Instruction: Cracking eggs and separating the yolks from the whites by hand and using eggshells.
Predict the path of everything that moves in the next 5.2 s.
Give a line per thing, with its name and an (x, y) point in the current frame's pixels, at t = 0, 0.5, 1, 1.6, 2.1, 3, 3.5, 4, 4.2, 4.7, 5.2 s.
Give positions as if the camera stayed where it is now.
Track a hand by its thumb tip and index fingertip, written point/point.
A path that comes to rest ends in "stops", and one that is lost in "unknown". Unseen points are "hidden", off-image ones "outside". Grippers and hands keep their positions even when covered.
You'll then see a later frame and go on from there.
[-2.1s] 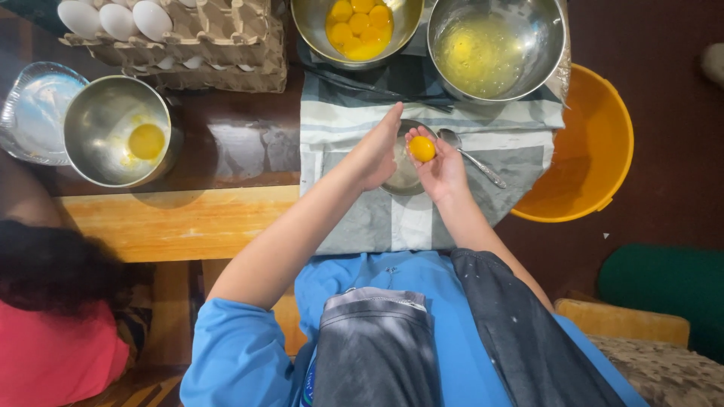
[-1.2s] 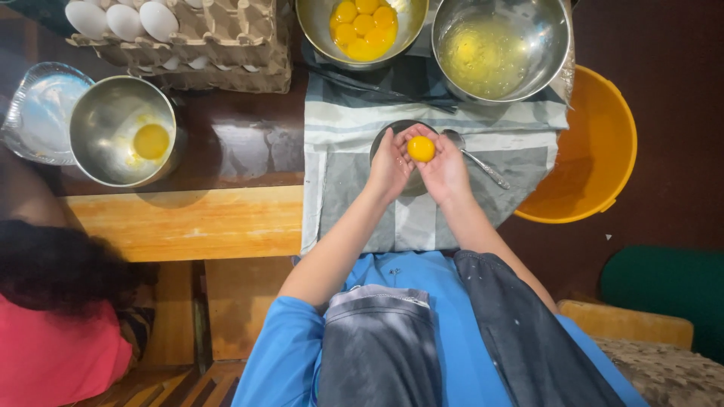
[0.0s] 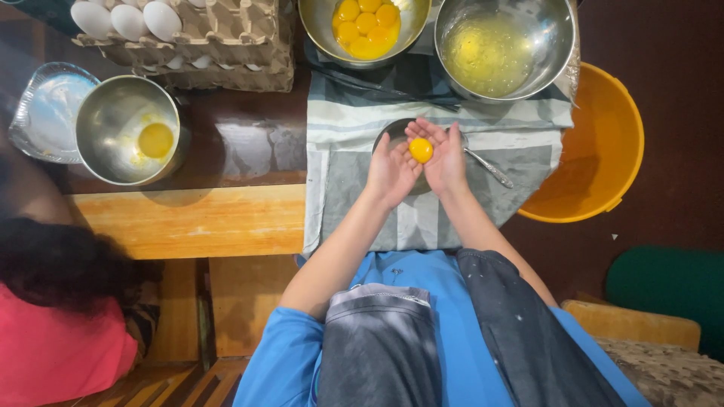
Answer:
egg yolk: (421, 149) (413, 155) (424, 147) (426, 148) (420, 149) (406, 161) (400, 156) (397, 132) (401, 135) (414, 145) (417, 150)
left hand: (387, 133)/(417, 135) (373, 145)/(401, 149) (370, 150)/(393, 157) (383, 129)/(386, 128) (397, 141)/(409, 143) (401, 138)/(417, 139) (395, 133)/(420, 127) (401, 106)/(426, 113) (397, 113)/(421, 110) (390, 125)/(416, 117) (368, 131)/(402, 126)
right hand: (460, 123)/(419, 119) (432, 132)/(407, 128) (439, 128)/(416, 123) (442, 132)/(419, 127) (435, 128)/(412, 124) (444, 116)/(414, 114) (467, 103)/(437, 98) (459, 134)/(437, 128) (471, 130)/(451, 119) (456, 113)/(429, 101) (436, 128)/(412, 120)

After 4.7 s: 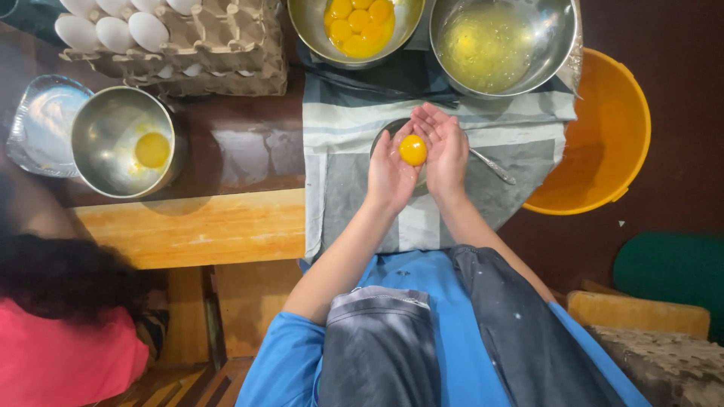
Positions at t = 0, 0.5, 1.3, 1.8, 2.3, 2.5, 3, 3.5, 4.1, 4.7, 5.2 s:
egg yolk: (413, 149) (416, 153) (430, 145) (437, 146) (436, 144) (436, 143) (436, 144) (404, 70) hidden hidden hidden
left hand: (387, 130)/(414, 120) (364, 141)/(399, 132) (387, 158)/(383, 129) (427, 193)/(419, 148) (385, 216)/(395, 183) (374, 170)/(384, 178) (331, 144)/(375, 148) (374, 168)/(383, 156) (362, 164)/(372, 150) (391, 166)/(386, 134) (399, 183)/(399, 145)
right hand: (454, 116)/(427, 104) (435, 130)/(410, 122) (445, 127)/(423, 120) (451, 132)/(431, 124) (450, 131)/(430, 122) (449, 131)/(429, 122) (449, 130)/(429, 123) (398, 41)/(386, 47) (385, 36)/(378, 34) (409, 156)/(396, 143) (430, 207)/(415, 173)

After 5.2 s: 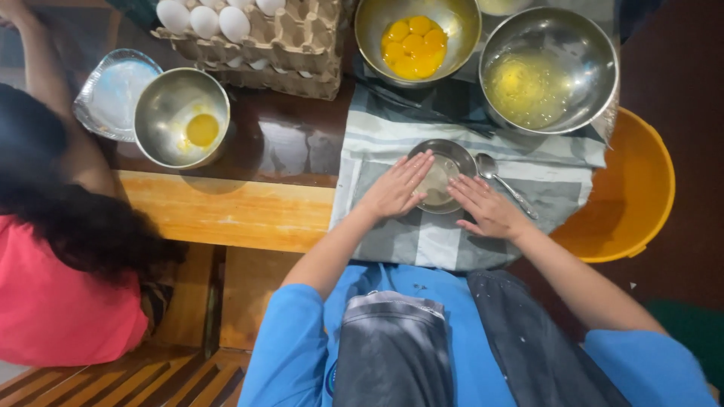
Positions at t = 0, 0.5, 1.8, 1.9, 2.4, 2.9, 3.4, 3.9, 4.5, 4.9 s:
metal spoon: (503, 183) (503, 183) (510, 163) (512, 158) (482, 161) (472, 158) (467, 155) (500, 154) (519, 168) (519, 168)
white egg: (269, 3) (269, 3) outside (309, 8) (443, 161) (439, 163) (442, 161) (439, 160) (446, 166) (442, 170)
left hand: (428, 196)/(434, 159) (429, 196)/(437, 161) outside (283, 13)/(295, 11) (443, 162)/(443, 147) (439, 166)/(440, 149) (441, 165)/(441, 148) (438, 164)/(442, 146) (442, 172)/(449, 150) (441, 174)/(448, 154)
right hand: (453, 224)/(445, 188) (476, 226)/(469, 200) (513, 185)/(518, 186) (514, 182)/(520, 182) (483, 190)/(483, 179) (474, 193)/(466, 182) (473, 191)/(462, 180) (500, 179)/(497, 165) (478, 169)/(477, 145) (445, 181)/(436, 165)

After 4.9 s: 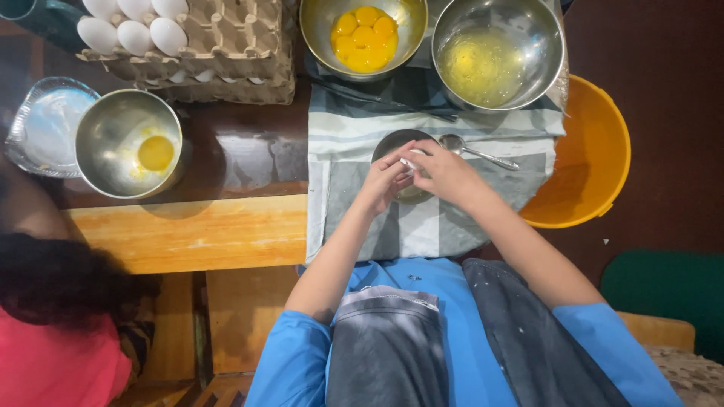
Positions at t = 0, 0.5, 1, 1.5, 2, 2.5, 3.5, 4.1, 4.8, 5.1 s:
white egg: (411, 162) (414, 163) (413, 164) (409, 167) (409, 166) (406, 165) (409, 163) (409, 161) (404, 166) (415, 145)
white eggshell half: hidden hidden (419, 157) (414, 159) (427, 139) (429, 137) (595, 139) hidden hidden hidden
egg yolk: hidden hidden (411, 166) (407, 168) (409, 166) (406, 165) (409, 163) (409, 160) (396, 178) (404, 169)
left hand: (410, 167)/(414, 145) (413, 171)/(417, 145) (409, 168)/(417, 144) (402, 149)/(414, 151) (400, 148)/(416, 149) (399, 148)/(414, 151) (399, 146)/(416, 147) (396, 146)/(417, 145) (399, 148)/(412, 145) (403, 148)/(416, 149)
right hand: (415, 173)/(403, 158) (418, 172)/(406, 155) (420, 169)/(410, 150) (413, 167)/(403, 150) (432, 152)/(415, 132) (438, 155)/(415, 133) (613, 138)/(615, 121) (409, 179)/(408, 170) (416, 167)/(414, 170) (428, 146)/(424, 148)

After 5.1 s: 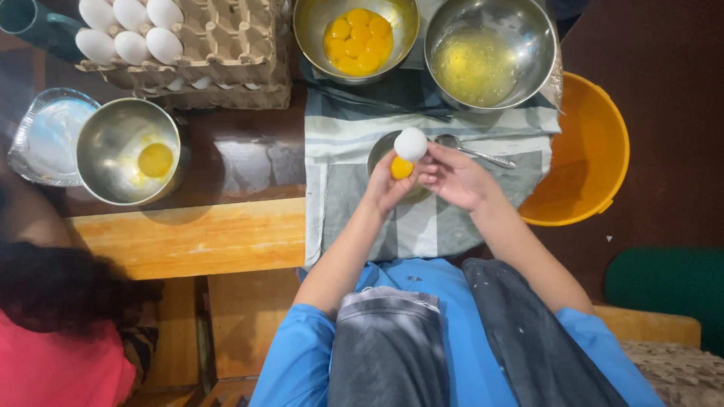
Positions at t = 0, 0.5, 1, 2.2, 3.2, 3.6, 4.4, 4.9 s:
white egg: (411, 144) (413, 161) (481, 142) hidden hidden hidden hidden hidden
egg yolk: (402, 168) (398, 172) (402, 169) (406, 162) (417, 156) (422, 151) (424, 155) (426, 160)
left hand: (400, 148)/(414, 149) (400, 149)/(413, 148) (398, 150)/(411, 149) (392, 144)/(412, 138) (377, 158)/(390, 146) (375, 155)/(387, 149) (414, 133)/(414, 148) (410, 189)/(406, 169)
right hand: (424, 144)/(420, 147) (423, 177)/(419, 172) (480, 162)/(477, 155) (436, 140)/(417, 133) (430, 144)/(414, 137) (434, 137)/(418, 132) (439, 144)/(421, 138) (439, 150)/(422, 143)

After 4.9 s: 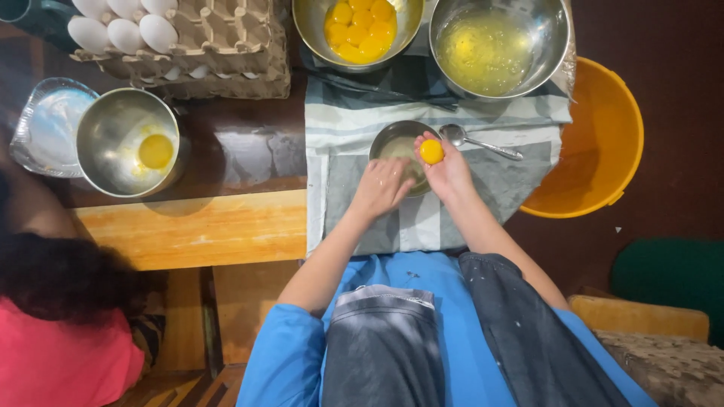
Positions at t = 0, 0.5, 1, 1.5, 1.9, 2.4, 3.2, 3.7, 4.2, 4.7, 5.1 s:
egg yolk: (431, 150) (433, 150) (433, 150) (431, 149) (428, 146) (410, 148) (393, 153) (407, 153) (409, 149) (420, 142) (425, 138)
left hand: (413, 182)/(409, 160) (382, 212)/(395, 180) (368, 150)/(389, 156) (354, 139)/(386, 157) (381, 135)/(402, 136) (403, 132)/(416, 132) (390, 132)/(410, 125) (387, 134)/(412, 130) (366, 139)/(403, 135) (358, 140)/(378, 129) (373, 134)/(387, 124)
right hand: (444, 140)/(427, 133) (447, 141)/(429, 133) (445, 142)/(427, 134) (444, 141)/(427, 133) (440, 134)/(422, 127) (434, 118)/(416, 114) (465, 110)/(434, 103) (457, 120)/(414, 109) (422, 126)/(400, 122) (432, 125)/(410, 120) (438, 122)/(416, 116)

